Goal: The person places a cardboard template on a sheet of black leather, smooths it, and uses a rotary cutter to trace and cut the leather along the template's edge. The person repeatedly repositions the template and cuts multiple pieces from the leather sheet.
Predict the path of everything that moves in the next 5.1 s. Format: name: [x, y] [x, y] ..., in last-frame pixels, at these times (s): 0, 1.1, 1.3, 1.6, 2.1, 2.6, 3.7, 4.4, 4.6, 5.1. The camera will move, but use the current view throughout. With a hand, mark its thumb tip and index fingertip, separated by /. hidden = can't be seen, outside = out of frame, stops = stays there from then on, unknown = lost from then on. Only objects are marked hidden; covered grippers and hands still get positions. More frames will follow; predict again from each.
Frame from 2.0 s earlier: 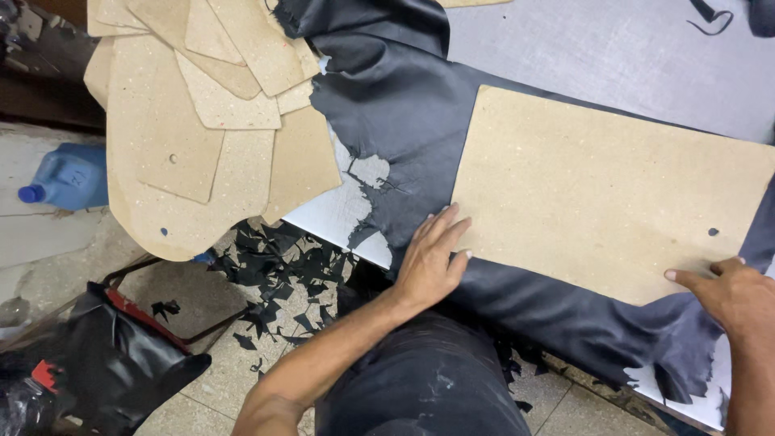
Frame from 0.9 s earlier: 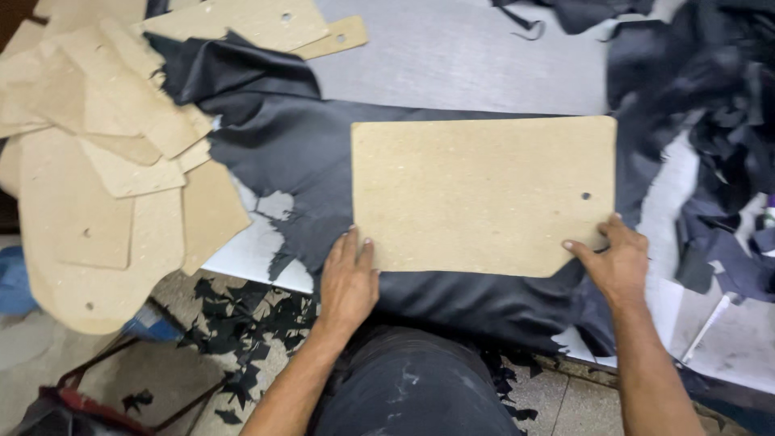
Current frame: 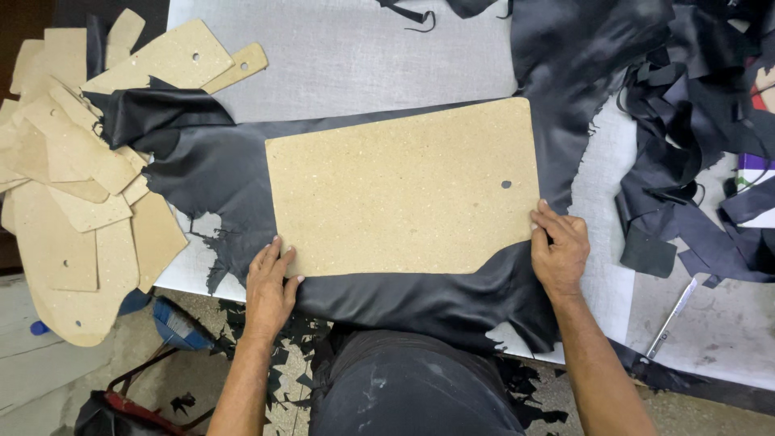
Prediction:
large cardboard template with hole: [406, 194] [404, 170] [405, 176] [416, 178] [461, 156] [467, 147] [425, 163] [428, 180] [437, 187] [432, 191]
left hand: [301, 276]/[292, 247] [299, 268]/[291, 240] [302, 269]/[294, 240] [289, 273]/[280, 244] [289, 259]/[305, 241] [475, 328]/[445, 272] [275, 274]/[262, 252] [273, 255]/[270, 242] [274, 259]/[273, 243] [218, 226]/[190, 228]
right hand: [535, 223]/[533, 210] [524, 211]/[526, 198] [521, 216]/[529, 198] [505, 227]/[528, 206] [526, 211]/[552, 187] [521, 210]/[543, 181] [510, 224]/[549, 194] [531, 240]/[565, 209] [543, 250]/[580, 222] [481, 196]/[501, 159]

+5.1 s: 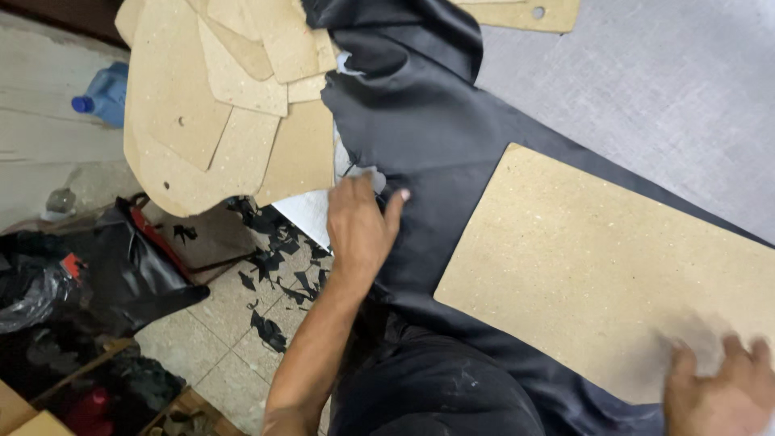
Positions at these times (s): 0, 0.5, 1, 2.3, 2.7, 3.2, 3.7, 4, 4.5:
large cardboard template with hole: [612, 279] [618, 291] [613, 285] [598, 305] [603, 307] [593, 307] [582, 302] [562, 289] [562, 285]
black leather sheet: [436, 182] [441, 176] [437, 171] [421, 214] [412, 242] [407, 247] [391, 224] [401, 265] [401, 265]
left hand: [402, 196]/[370, 177] [407, 173]/[387, 169] [394, 168]/[386, 180] [437, 169]/[445, 109] [434, 219]/[465, 152] [374, 256]/[426, 229] [362, 239]/[398, 176] [401, 238]/[401, 178] [428, 219]/[449, 179]
right hand: [671, 339]/[735, 332] [465, 244]/[486, 195] [467, 247]/[485, 200] [475, 253]/[505, 215] [481, 251]/[513, 214] [482, 250]/[518, 213] [453, 243]/[482, 201] [433, 240]/[461, 200] [434, 232]/[459, 191]

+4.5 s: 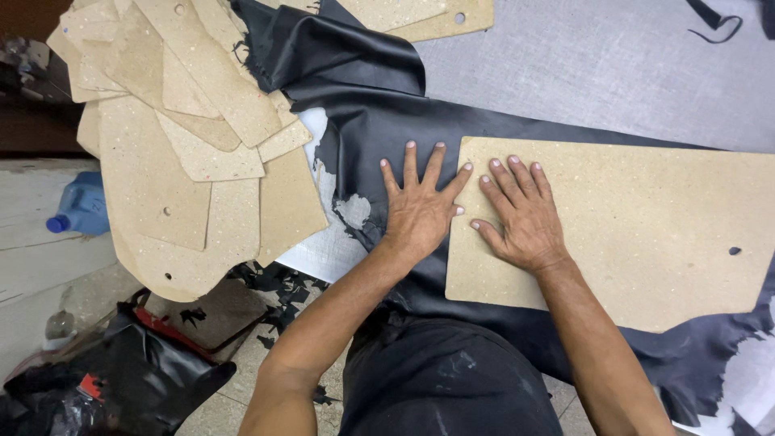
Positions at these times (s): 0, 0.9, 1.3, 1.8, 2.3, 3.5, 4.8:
large cardboard template with hole: [612, 233] [585, 207] [615, 216] [626, 216] [613, 200] [565, 160] [541, 140]
black leather sheet: [418, 272] [418, 272] [418, 272] [418, 272] [418, 272] [571, 320] [562, 272]
left hand: [462, 211]/[471, 167] [467, 240]/[467, 149] [475, 230]/[485, 132] [471, 233]/[482, 134] [473, 233]/[482, 133] [455, 203]/[465, 101] [494, 166]/[481, 91]
right hand: [472, 222]/[484, 175] [715, 303]/[727, 287] [700, 350]/[717, 342] [750, 300]/[759, 290] [703, 291]/[711, 280] [631, 327]/[649, 300] [539, 342]/[561, 334]

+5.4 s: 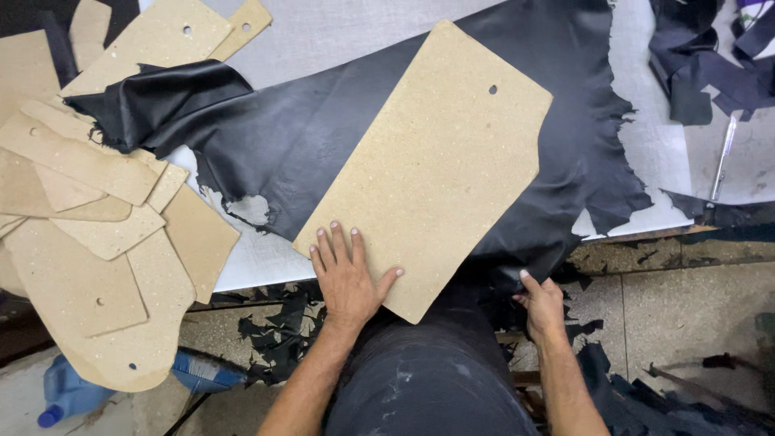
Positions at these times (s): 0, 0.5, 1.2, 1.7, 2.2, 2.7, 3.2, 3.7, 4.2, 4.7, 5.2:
large cardboard template with hole: [426, 176] [477, 169] [540, 165] [498, 179] [487, 221] [430, 193] [438, 181] [432, 177] [433, 182] [524, 164] [438, 157]
black leather sheet: [339, 145] [354, 152] [377, 163] [355, 169] [366, 140] [333, 137] [339, 142] [320, 147] [317, 144] [372, 166] [342, 122]
left hand: [399, 270]/[353, 228] [417, 293]/[399, 250] [377, 292]/[386, 296] [372, 297]/[386, 303] [370, 296]/[383, 295] [370, 304]/[380, 300] [368, 304]/[376, 295] [369, 308]/[379, 299] [373, 310]/[380, 297] [389, 300]/[391, 299] [375, 295]/[386, 293]
right hand: [524, 272]/[520, 270] [497, 286]/[491, 280] [583, 274]/[582, 261] [540, 290]/[540, 275] [491, 178]/[499, 146] [384, 232]/[401, 176] [389, 220]/[398, 168] [388, 222]/[396, 171] [373, 236]/[394, 186] [479, 190]/[505, 174] [406, 255]/[401, 205]

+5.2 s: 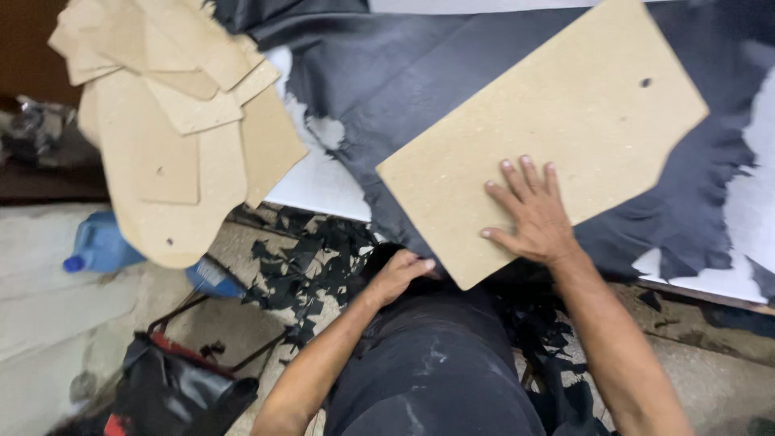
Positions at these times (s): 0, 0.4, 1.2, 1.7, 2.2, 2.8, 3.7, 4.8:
large cardboard template with hole: [551, 143] [519, 144] [534, 164] [523, 160] [533, 156] [533, 162] [549, 158] [541, 158]
black leather sheet: [454, 79] [411, 105] [416, 113] [404, 114] [409, 100] [406, 102] [395, 104] [551, 186]
left hand: [428, 265]/[438, 266] [430, 271]/[436, 261] [435, 285]/[440, 261] [442, 285]/[445, 266] [443, 290]/[426, 242] [446, 291]/[433, 250] [435, 278]/[436, 272] outside/[527, 384]
right hand: [482, 233]/[489, 182] [476, 232]/[481, 183] [473, 224]/[505, 182] [468, 211]/[503, 170] [497, 308]/[485, 270] [490, 291]/[474, 271] [551, 273]/[538, 285] [503, 273]/[494, 285]

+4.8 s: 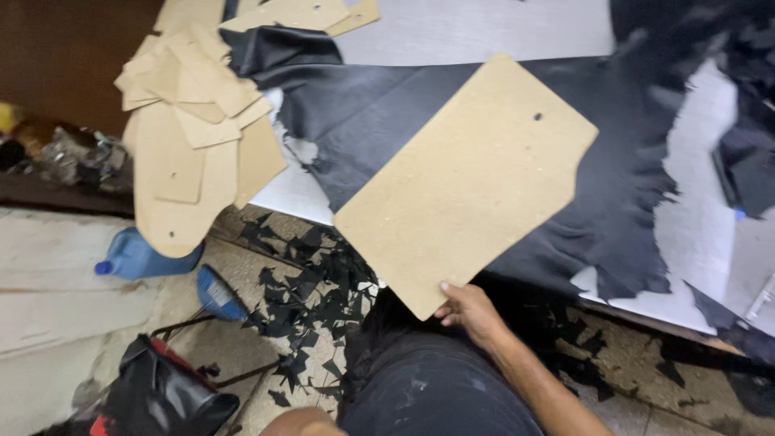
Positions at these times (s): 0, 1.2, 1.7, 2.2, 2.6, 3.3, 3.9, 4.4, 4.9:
large cardboard template with hole: [470, 184] hidden [483, 117] [469, 121] [475, 98] stops
black leather sheet: [387, 127] [387, 127] [387, 127] [387, 127] [387, 127] [526, 199] [512, 181] [524, 173] [525, 179]
left hand: [372, 378]/[391, 331] [346, 183]/[339, 150] [373, 192]/[356, 159] [371, 190]/[348, 159] [407, 159]/[381, 125] [579, 154]/[566, 93] [582, 152]/[573, 97] [580, 148]/[575, 100] [577, 152]/[569, 99]

